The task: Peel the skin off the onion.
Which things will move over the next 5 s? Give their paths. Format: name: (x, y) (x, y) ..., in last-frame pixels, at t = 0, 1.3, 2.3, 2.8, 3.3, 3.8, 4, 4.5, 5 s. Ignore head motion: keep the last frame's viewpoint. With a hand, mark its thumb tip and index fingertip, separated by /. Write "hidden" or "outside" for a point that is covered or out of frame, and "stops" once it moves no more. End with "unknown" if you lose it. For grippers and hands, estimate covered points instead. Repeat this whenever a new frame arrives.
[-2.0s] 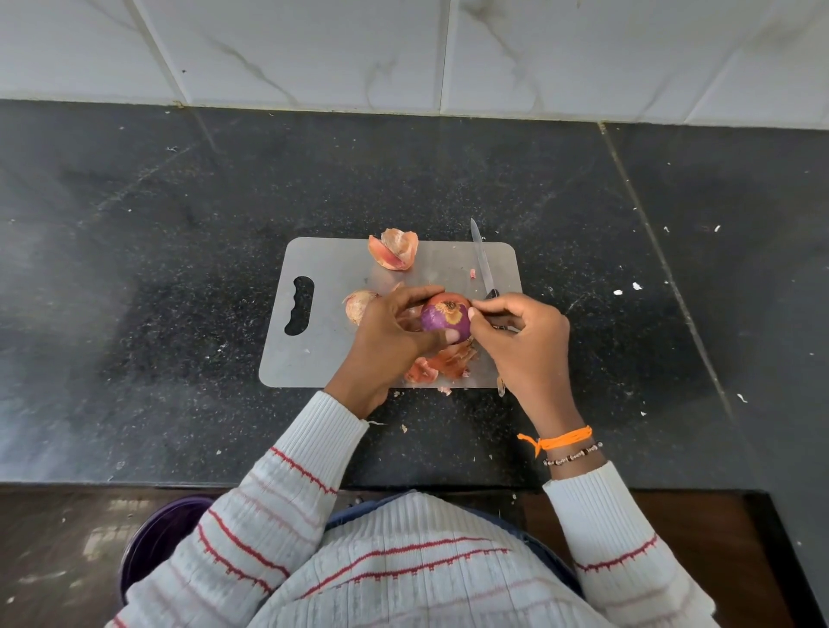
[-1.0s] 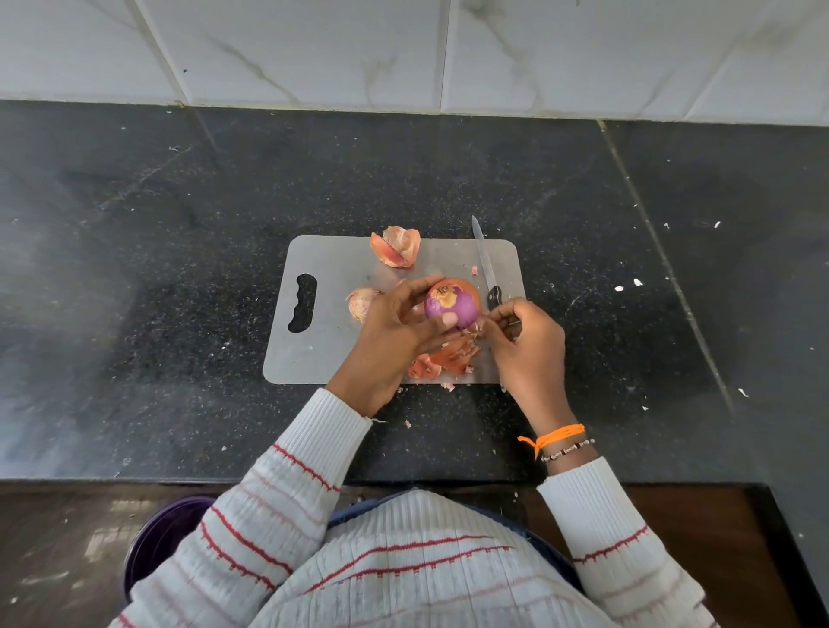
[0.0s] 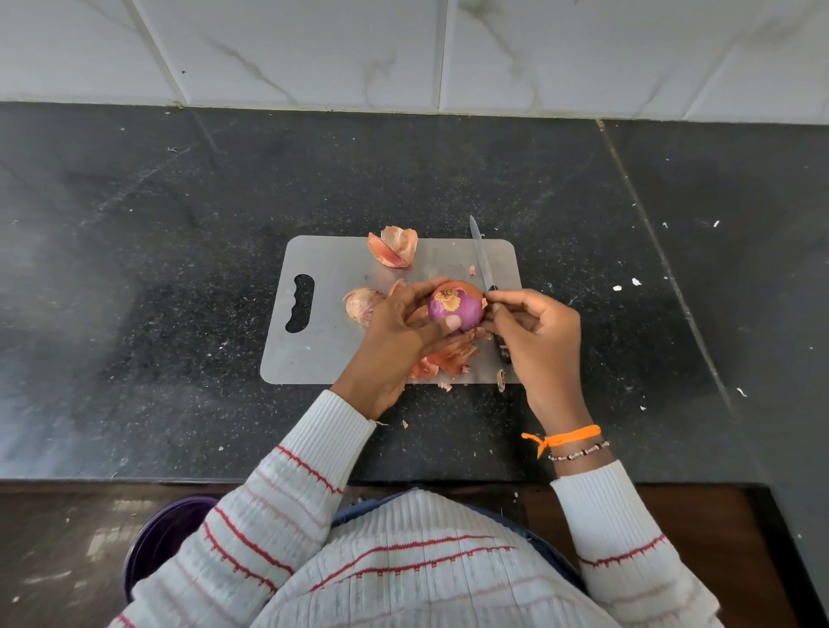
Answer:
purple onion: (456, 307) (449, 312) (448, 311) (445, 314) (441, 315) stops
left hand: (458, 324)/(450, 285) (447, 315)/(453, 297) (436, 295)/(461, 306) (446, 311)/(450, 293) (456, 332)/(446, 287) (455, 333)/(444, 286) (458, 333)/(443, 285) stops
right hand: (497, 309)/(483, 294) (475, 310)/(475, 303) (485, 317)/(485, 318) (492, 307)/(481, 302) (465, 308)/(466, 304) (475, 305)/(468, 301) (462, 305)/(465, 298) (462, 306)/(461, 301) (464, 302)/(465, 296)

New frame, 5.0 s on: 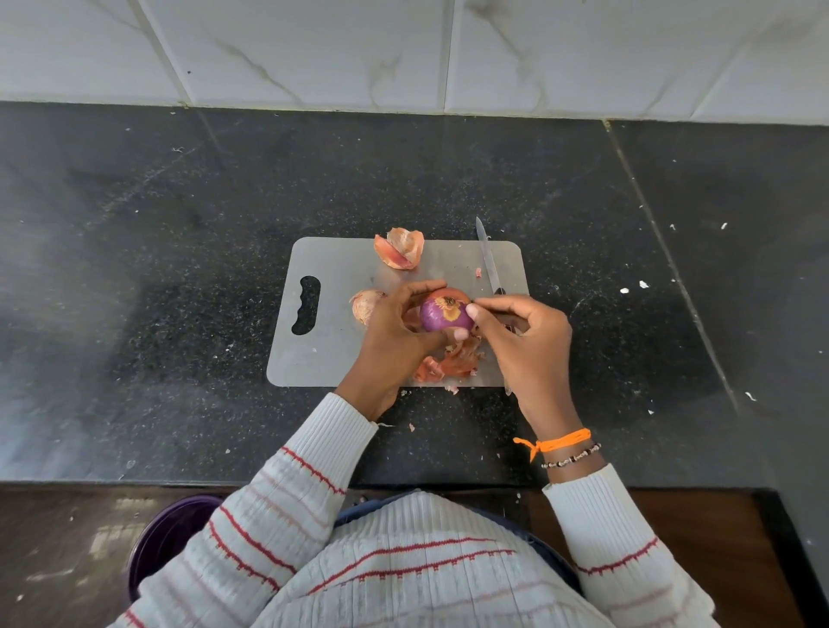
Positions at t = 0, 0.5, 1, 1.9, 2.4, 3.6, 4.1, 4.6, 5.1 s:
left hand: (468, 333)/(445, 285) (465, 332)/(454, 286) (463, 331)/(453, 284) (470, 338)/(456, 288) (473, 337)/(456, 294) (465, 335)/(450, 291) (473, 330)/(452, 291) (452, 317)/(453, 284) (459, 336)/(453, 287)
right hand: (472, 305)/(474, 299) (489, 313)/(492, 311) (474, 301)/(476, 291) (470, 310)/(472, 299) (477, 297)/(480, 301) (477, 311)/(479, 308) (469, 306)/(473, 306) (490, 324)/(492, 321) (472, 309)/(474, 299)

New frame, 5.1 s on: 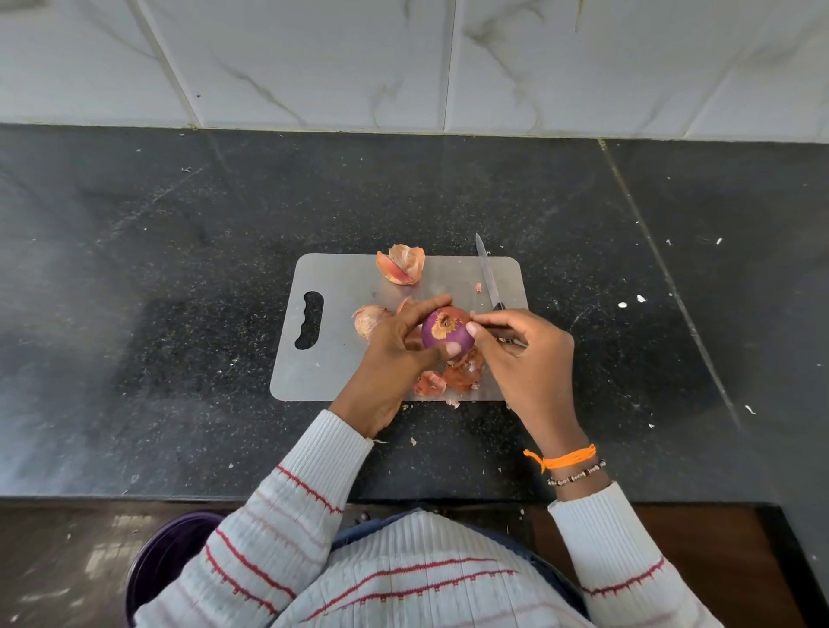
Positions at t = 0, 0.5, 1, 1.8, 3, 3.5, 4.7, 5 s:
right hand: (472, 324)/(474, 314) (478, 331)/(476, 332) (463, 323)/(467, 326) (491, 325)/(482, 316) (477, 330)/(477, 320) (477, 323)/(473, 312) (475, 321)/(473, 320) (475, 320)/(476, 322)

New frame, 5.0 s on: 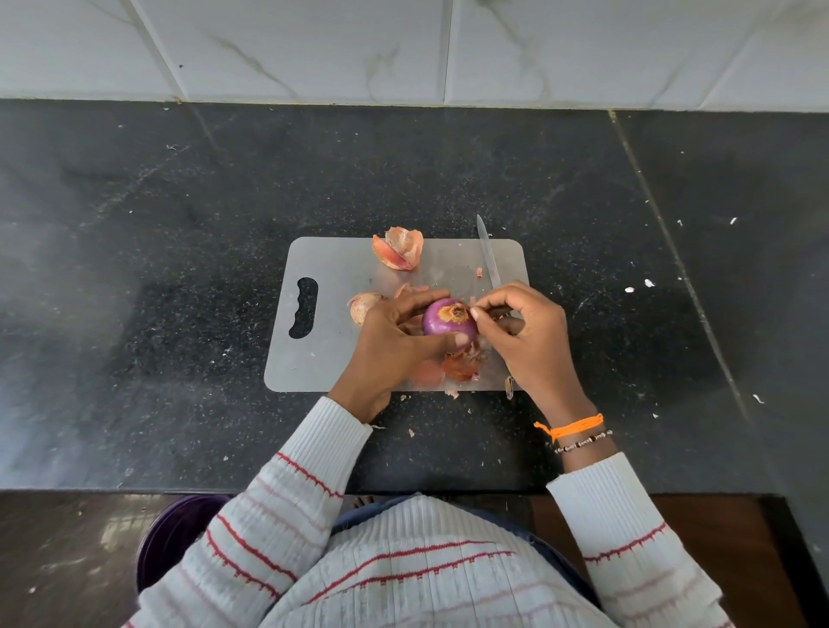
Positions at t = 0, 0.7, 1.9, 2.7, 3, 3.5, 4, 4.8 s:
purple onion: (449, 322) (453, 321) (445, 322) (442, 308) (440, 310) (447, 314) (435, 297) (447, 304)
left hand: (464, 342)/(453, 298) (468, 341)/(456, 297) (462, 347)/(457, 286) (449, 323)/(446, 277) (458, 332)/(448, 282) (464, 332)/(456, 284) (403, 275)/(449, 291) (445, 298)/(437, 281)
right hand: (475, 309)/(476, 311) (478, 310)/(477, 306) (465, 313)/(468, 299) (499, 299)/(488, 286) (464, 306)/(467, 294) (474, 313)/(477, 308) (482, 294)/(478, 279) (469, 300)/(469, 293)

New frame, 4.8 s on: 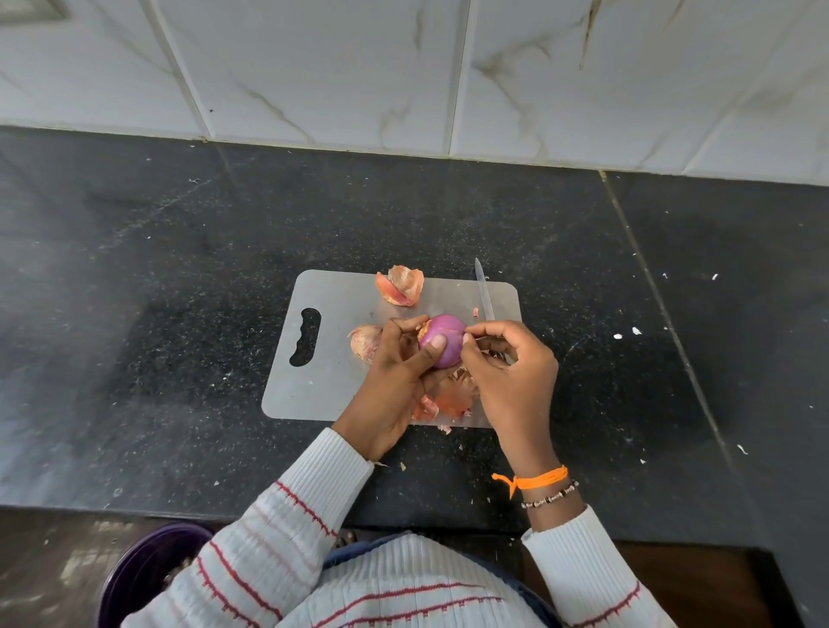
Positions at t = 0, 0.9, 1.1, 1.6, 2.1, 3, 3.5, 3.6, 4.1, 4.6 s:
purple onion: (443, 341) (435, 347) (433, 351) (426, 343) (430, 360) (430, 364) (431, 367) (432, 370) (430, 367) (434, 363)
left hand: (442, 335)/(435, 318) (418, 319)/(440, 326) (420, 320)/(447, 333) (404, 314)/(438, 338) (411, 315)/(450, 352) (418, 316)/(458, 359) (422, 320)/(460, 365) (424, 319)/(460, 363) (420, 322)/(457, 363) (419, 323)/(455, 369)
right hand: (465, 338)/(465, 331) (479, 333)/(474, 345) (446, 352)/(448, 336) (478, 350)/(474, 343) (434, 366)/(430, 359) (433, 356)/(440, 350) (441, 352)/(442, 346) (439, 352)/(443, 354) (442, 352)/(439, 345) (458, 343)/(457, 345)

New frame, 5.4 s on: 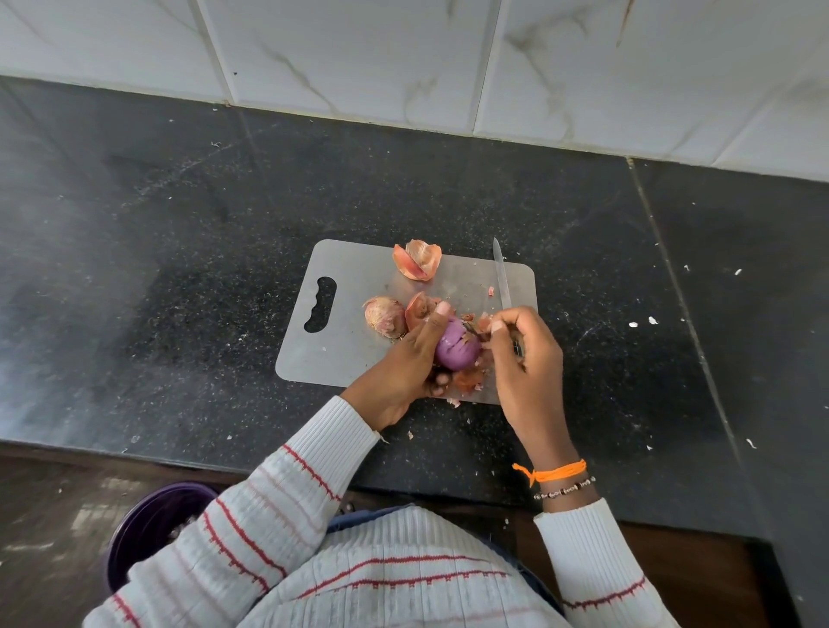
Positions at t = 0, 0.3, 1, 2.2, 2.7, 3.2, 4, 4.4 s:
left hand: (448, 300)/(475, 347) (451, 300)/(476, 343) (453, 301)/(475, 344) (452, 302)/(477, 333) (452, 313)/(461, 316) (453, 321)/(459, 323) (459, 352)/(467, 304) (469, 352)/(479, 312)
right hand: (490, 321)/(483, 328) (466, 338)/(470, 328) (465, 337)/(471, 339) (481, 318)/(482, 325) (481, 327)/(477, 320) (480, 331)/(479, 325) (498, 336)/(501, 337) (466, 324)/(480, 325)

